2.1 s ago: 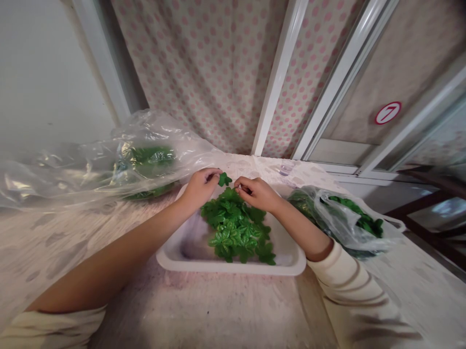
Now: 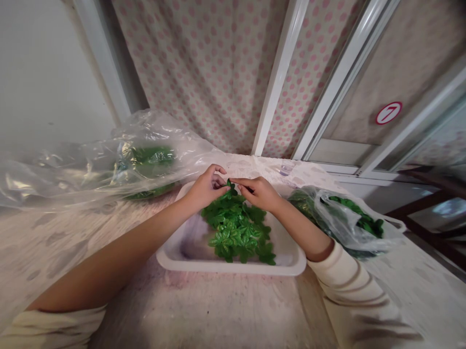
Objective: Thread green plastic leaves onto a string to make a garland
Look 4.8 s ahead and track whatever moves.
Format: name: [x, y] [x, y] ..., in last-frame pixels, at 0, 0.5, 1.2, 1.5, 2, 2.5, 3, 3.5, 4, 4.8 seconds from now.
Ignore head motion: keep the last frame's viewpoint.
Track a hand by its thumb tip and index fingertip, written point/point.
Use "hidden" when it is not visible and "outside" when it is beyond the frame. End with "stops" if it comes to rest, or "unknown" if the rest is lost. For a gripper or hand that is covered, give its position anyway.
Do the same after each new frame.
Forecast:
green plastic leaf: hidden hidden hidden hidden [229, 185] [227, 179] [225, 175] [231, 182] [231, 183] [232, 186]
left hand: [230, 189]/[224, 175] [232, 194]/[230, 181] [230, 192]/[234, 188] [228, 189]/[233, 187] [225, 181]/[231, 183] [224, 179]/[227, 174] [222, 179]/[225, 170] [227, 189]/[227, 167] [227, 190]/[228, 168] [228, 192]/[232, 174]
right hand: [240, 187]/[230, 181] [238, 190]/[232, 185] [239, 191]/[236, 189] [240, 190]/[236, 190] [239, 191]/[236, 190] [239, 194]/[236, 192] [238, 197]/[237, 198] [239, 189]/[230, 175] [239, 189]/[230, 177] [239, 190]/[233, 185]

